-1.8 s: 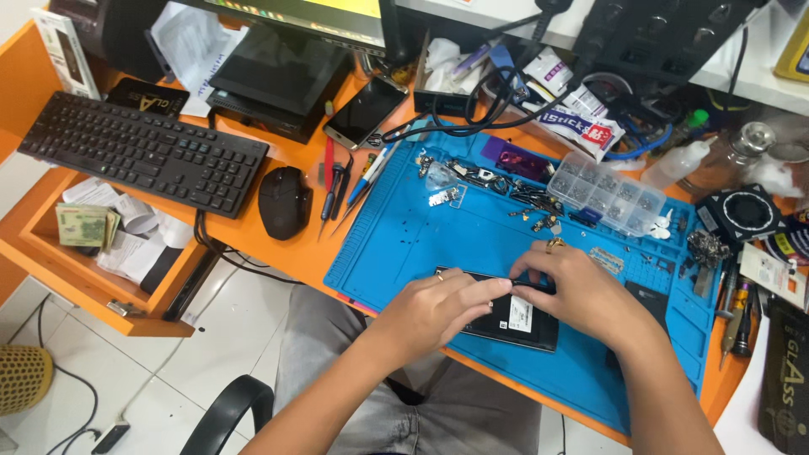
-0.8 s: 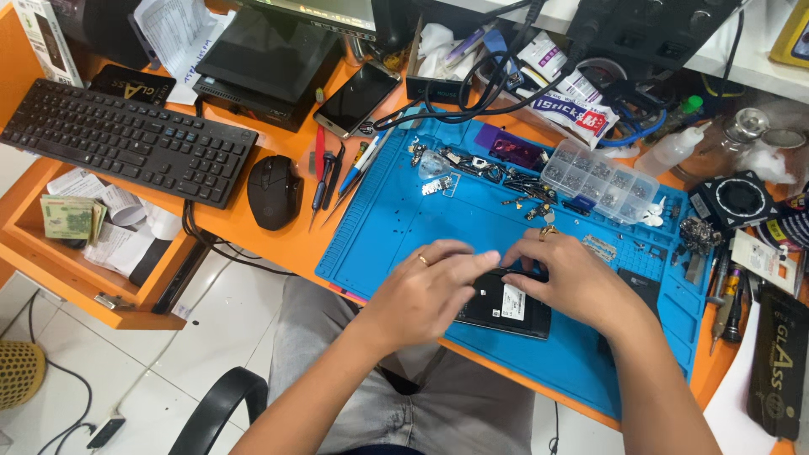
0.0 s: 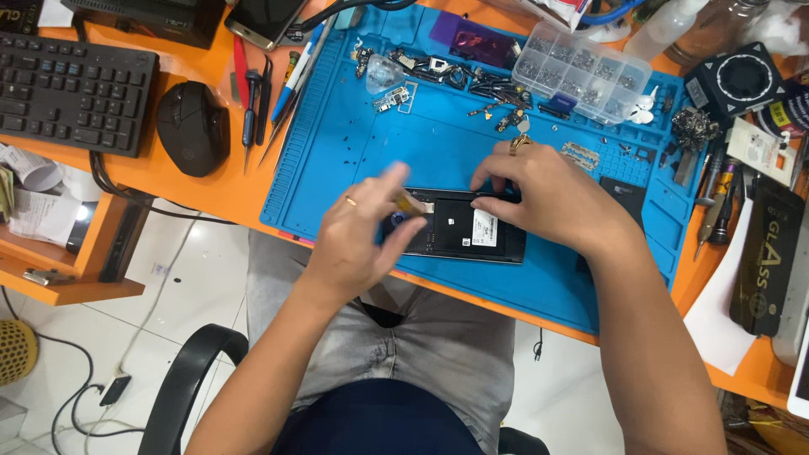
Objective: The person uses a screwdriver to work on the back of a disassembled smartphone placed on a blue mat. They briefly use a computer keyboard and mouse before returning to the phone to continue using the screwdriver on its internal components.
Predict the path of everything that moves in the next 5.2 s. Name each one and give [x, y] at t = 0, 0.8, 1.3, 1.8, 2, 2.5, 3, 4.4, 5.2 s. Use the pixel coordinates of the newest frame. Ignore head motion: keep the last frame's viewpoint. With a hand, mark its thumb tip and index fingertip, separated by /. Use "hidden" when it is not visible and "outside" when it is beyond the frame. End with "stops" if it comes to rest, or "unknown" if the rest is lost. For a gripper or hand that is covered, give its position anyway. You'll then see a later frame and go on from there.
black smartphone with open back and white label: [461, 226] [454, 226] [454, 226] [454, 226] [454, 226] [458, 229] [493, 166] [473, 245] [473, 245]
yellow-handled precision screwdriver: [407, 205] [307, 128] [345, 209] [348, 212] [344, 208] [322, 209] [309, 182] [337, 111] [393, 168]
left hand: [422, 218]/[403, 165] [321, 127]/[317, 114] [361, 216]/[316, 178] [363, 219]/[314, 178] [358, 215]/[311, 174] [336, 217]/[276, 183] [318, 184]/[263, 152] [357, 119]/[315, 71] [408, 169]/[353, 128]
right hand: [479, 201]/[475, 189] [504, 194]/[498, 182] [503, 201]/[499, 187] [502, 210]/[499, 188] [504, 245]/[502, 190] [500, 267]/[519, 223] [518, 156]/[559, 104] [442, 208]/[424, 187] [431, 200]/[426, 177]

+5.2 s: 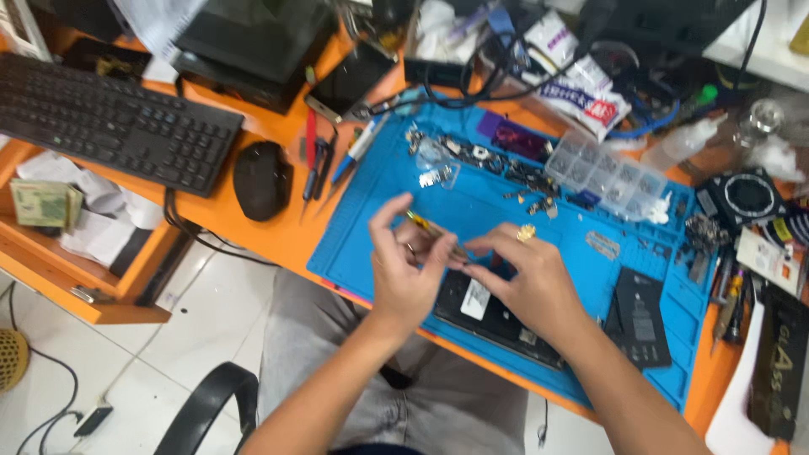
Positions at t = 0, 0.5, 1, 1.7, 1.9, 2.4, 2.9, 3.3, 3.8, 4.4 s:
yellow-handled precision screwdriver: [439, 236] [435, 236] [448, 246] [437, 239] [441, 240] [465, 244] [468, 242] [469, 244] [429, 219] [377, 198]
left hand: [451, 238]/[408, 198] [446, 237]/[408, 196] [458, 253]/[423, 214] [445, 245]/[428, 208] [449, 247]/[438, 210] [477, 257]/[489, 225] [471, 248]/[487, 215] [460, 247]/[487, 218] [433, 226]/[426, 186] [379, 199]/[354, 161]
right hand: [466, 268]/[465, 247] [471, 268]/[476, 266] [474, 266]/[481, 269] [481, 275]/[474, 264] [479, 275]/[474, 265] [480, 274]/[475, 265] [479, 275]/[469, 272] [478, 274]/[467, 271] [479, 274]/[464, 269] [476, 273]/[463, 264]

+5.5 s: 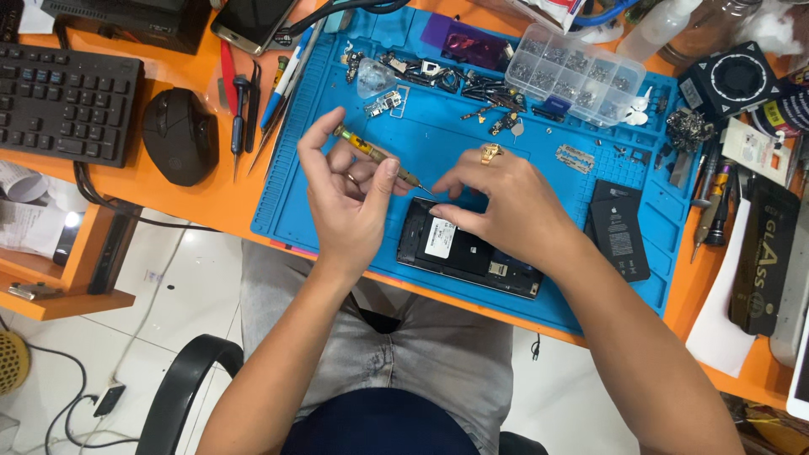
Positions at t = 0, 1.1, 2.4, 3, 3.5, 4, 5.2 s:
yellow-handled precision screwdriver: [380, 158] [412, 192] hidden hidden hidden hidden hidden
left hand: [388, 158]/[339, 114] [418, 196]/[376, 153] [556, 283]/[578, 255] [542, 263]/[576, 254] [546, 275]/[574, 251] [545, 275]/[572, 256] [506, 268]/[529, 228]
right hand: [438, 206]/[436, 194] [468, 221]/[468, 202] [502, 200]/[487, 224] [494, 210]/[476, 219] [495, 206]/[475, 215] [482, 220]/[472, 222] [489, 221]/[472, 217]

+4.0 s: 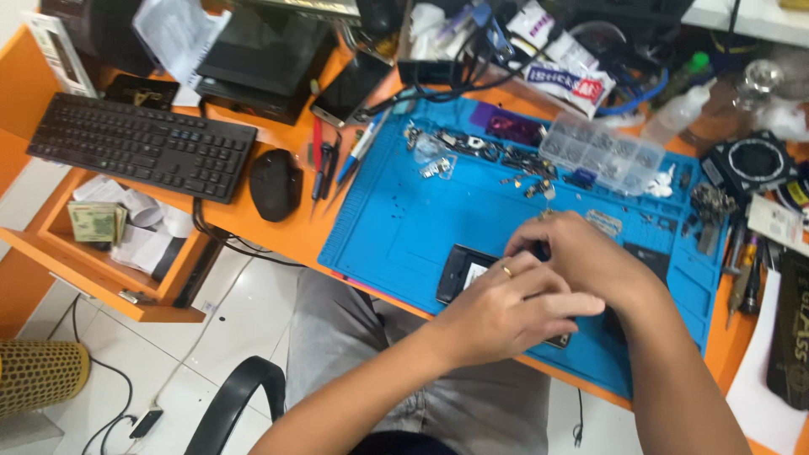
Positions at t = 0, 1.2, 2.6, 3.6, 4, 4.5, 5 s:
yellow-handled precision screwdriver: hidden hidden [361, 173] [398, 194] [437, 206] [437, 206] [443, 213]
left hand: [576, 320]/[597, 299] [538, 308]/[557, 271] [372, 178]/[372, 156] [403, 193]/[378, 155] [439, 206]/[403, 169] [441, 207]/[404, 169] [450, 214]/[414, 177]
right hand: [519, 269]/[509, 271] [525, 270]/[509, 266] [510, 223]/[503, 215] [485, 241]/[475, 225] [479, 243]/[478, 235] [480, 241]/[484, 240] [483, 242]/[486, 241]

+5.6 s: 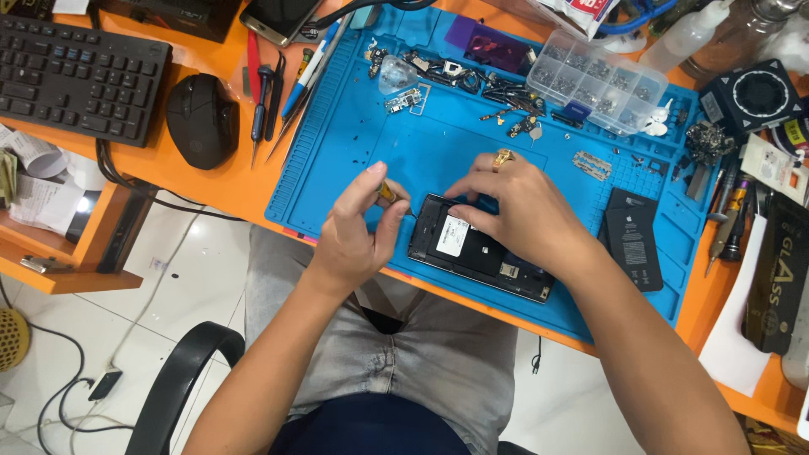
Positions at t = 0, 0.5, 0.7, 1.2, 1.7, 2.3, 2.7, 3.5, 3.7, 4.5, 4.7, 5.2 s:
yellow-handled precision screwdriver: [392, 197] [406, 195] [411, 194] [427, 191] [432, 190] [418, 196] [371, 165] [329, 124] [370, 148] [402, 163] [402, 163] [409, 174]
left hand: [401, 200]/[383, 165] [420, 210]/[422, 178] [438, 206]/[447, 174] [434, 197]/[452, 167] [429, 199]/[449, 169] [432, 214]/[436, 168] [389, 175]/[361, 123] [339, 125]/[291, 76] [378, 157]/[327, 103] [409, 171]/[366, 117] [409, 171]/[366, 117] [418, 179]/[375, 133]

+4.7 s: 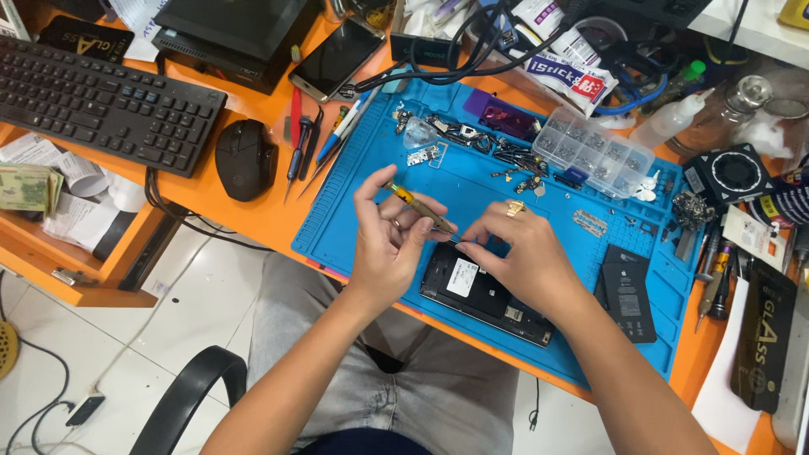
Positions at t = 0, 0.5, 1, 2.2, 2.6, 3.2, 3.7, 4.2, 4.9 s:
yellow-handled precision screwdriver: [422, 210] [428, 220] [408, 252] [436, 249] [436, 251] [432, 255] [353, 169] [353, 174] [424, 207]
left hand: [428, 217]/[395, 169] [435, 225]/[402, 183] [422, 257]/[406, 225] [445, 258]/[453, 225] [435, 259]/[452, 230] [435, 267]/[444, 235] [361, 171]/[327, 131] [363, 174]/[324, 134] [440, 215]/[399, 167]

